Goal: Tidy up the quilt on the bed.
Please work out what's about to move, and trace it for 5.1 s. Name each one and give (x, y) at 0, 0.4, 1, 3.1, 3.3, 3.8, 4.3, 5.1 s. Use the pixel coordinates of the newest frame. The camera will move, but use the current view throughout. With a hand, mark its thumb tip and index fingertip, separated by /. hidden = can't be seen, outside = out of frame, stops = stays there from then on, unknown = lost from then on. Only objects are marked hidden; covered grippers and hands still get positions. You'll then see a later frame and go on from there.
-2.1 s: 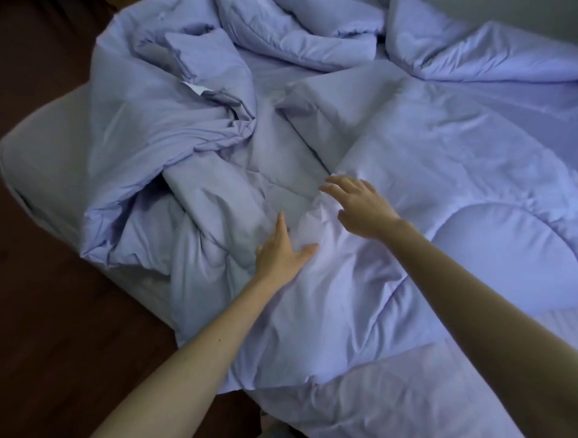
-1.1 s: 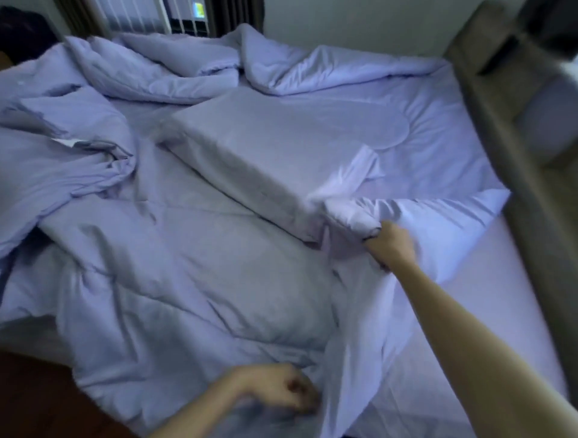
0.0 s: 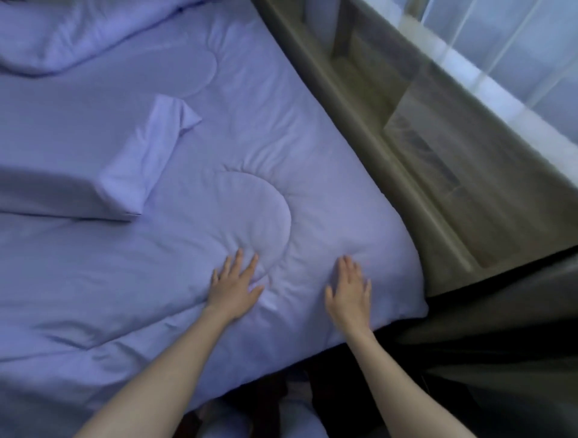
lavender quilt: (181, 208) (86, 200) (86, 200) outside outside outside outside outside
left hand: (261, 284)/(253, 255) (69, 279)/(75, 259) outside outside outside outside outside outside
right hand: (328, 285)/(343, 257) (146, 243)/(141, 212) outside outside outside outside outside outside

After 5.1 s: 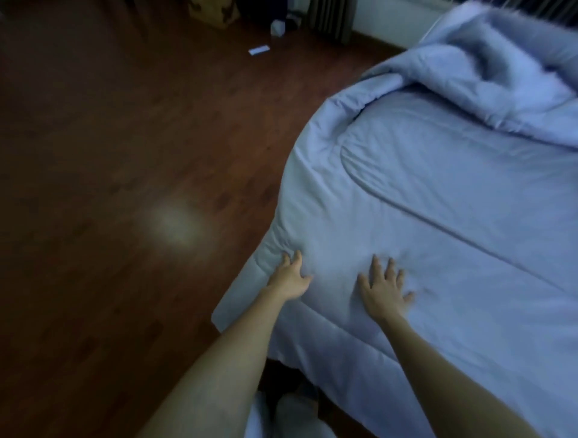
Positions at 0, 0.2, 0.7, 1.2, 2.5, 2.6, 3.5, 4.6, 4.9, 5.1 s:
lavender quilt: (443, 199) (485, 184) (485, 184) (485, 184) (485, 184) (485, 184) (497, 115) (492, 87) (494, 64) (489, 62)
left hand: (312, 273)/(297, 252) (294, 217)/(297, 213) (219, 46)/(234, 45) outside (428, 56)/(446, 58) (430, 69)/(450, 70) (431, 20)/(453, 13) outside outside (415, 4)/(419, 4)
right hand: (364, 275)/(377, 258) (349, 217)/(359, 207) (287, 86)/(291, 73) (354, 26)/(364, 8) (412, 88)/(416, 102) (410, 98)/(416, 115) (431, 93)/(439, 104) (437, 40)/(452, 45) (431, 28)/(442, 35) (423, 30)/(430, 35)

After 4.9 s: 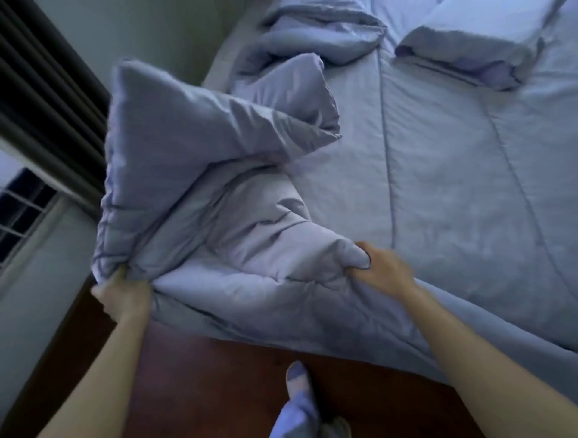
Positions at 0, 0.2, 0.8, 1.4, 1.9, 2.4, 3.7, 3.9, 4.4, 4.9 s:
lavender quilt: (379, 172) (366, 177) (361, 161) (341, 169) (308, 171) (326, 162) (355, 111) stops
left hand: (140, 279)/(134, 277) (165, 322)/(151, 315) (196, 165)/(164, 117) (107, 163)/(109, 151) (82, 277)/(72, 279) (163, 230)/(169, 216) outside/(17, 45) (34, 44)/(51, 45) (155, 18)/(161, 19) (236, 53)/(249, 50)
right hand: (347, 267)/(346, 246) (330, 283)/(328, 268) (271, 261)/(288, 224) (234, 209)/(260, 190) (194, 246)/(203, 224) (227, 224)/(242, 218) (69, 59)/(73, 50) (96, 53)/(104, 43) (188, 37)/(192, 30) (232, 71)/(239, 71)

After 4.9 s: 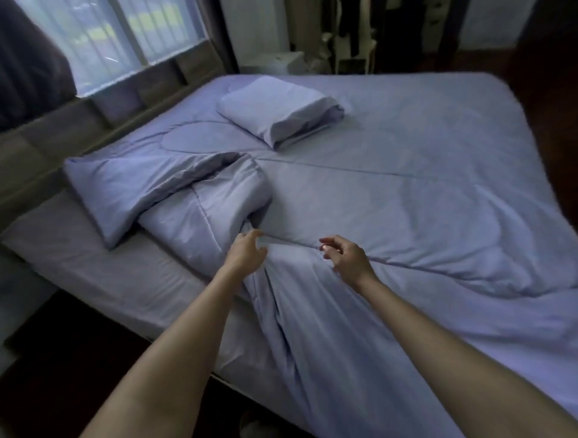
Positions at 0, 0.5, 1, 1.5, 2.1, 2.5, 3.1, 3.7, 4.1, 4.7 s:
lavender quilt: (334, 190) (333, 211) (312, 210) (278, 218) (278, 222) (246, 220) (209, 213) (185, 196) (185, 194) (156, 194)
left hand: (264, 248)/(260, 234) (263, 241)/(251, 221) (185, 265)/(181, 253) (114, 345)/(101, 342) (144, 232)/(157, 217) (54, 265)/(64, 253) (20, 338)/(26, 328) (6, 248)/(6, 243) (41, 241)/(53, 244) outside
right hand: (324, 248)/(317, 243) (259, 311)/(271, 304) (257, 395)/(257, 384) (237, 431)/(246, 380) (156, 415)/(195, 365) (166, 386)/(182, 377) (131, 324)/(147, 312) (74, 249)/(90, 239) (88, 251)/(104, 238) (82, 256)/(101, 238)

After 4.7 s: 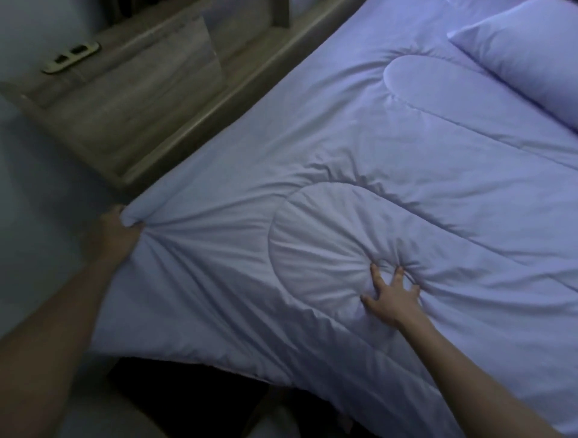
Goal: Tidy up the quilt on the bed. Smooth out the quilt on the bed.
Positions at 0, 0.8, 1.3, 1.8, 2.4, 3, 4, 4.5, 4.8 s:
lavender quilt: (415, 190) (408, 180) (318, 159) (277, 165) (289, 164) (398, 196) (505, 234) (519, 240) (575, 272)
left hand: (140, 227)/(121, 215) (339, 249)/(336, 224) (214, 165)/(204, 155) (163, 218)/(168, 221) (176, 199)/(159, 205) (385, 298)/(388, 270) (473, 316)/(482, 292) (366, 211)/(347, 192) (463, 308)/(445, 278)
right hand: (359, 294)/(373, 263) (367, 271)/(381, 252) (298, 192)/(312, 179) (217, 167)/(219, 162) (221, 153)/(223, 149) (459, 278)/(479, 270) (564, 402)/outside (435, 256)/(438, 236) outside

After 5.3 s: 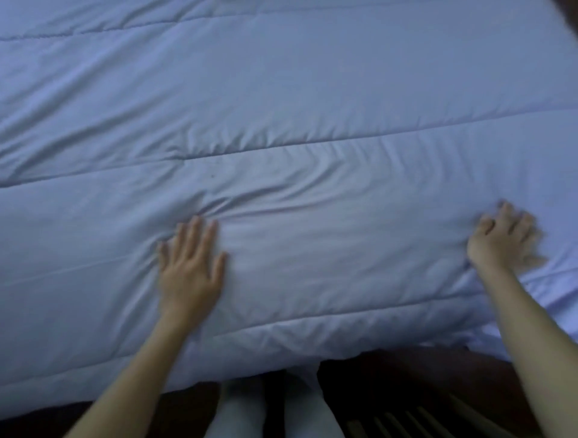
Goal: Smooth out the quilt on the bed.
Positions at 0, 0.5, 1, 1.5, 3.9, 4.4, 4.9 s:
lavender quilt: (262, 144) (296, 128) (354, 132) (337, 137) (354, 110) (384, 56) (384, 56)
left hand: (220, 256)/(208, 225) (230, 232)/(201, 215) (445, 201)/(418, 175) (450, 193)/(425, 169) outside outside (577, 55)/(547, 57)
right hand: (489, 217)/(510, 207) (348, 277)/(339, 249) outside (479, 150)/(462, 135) outside outside outside

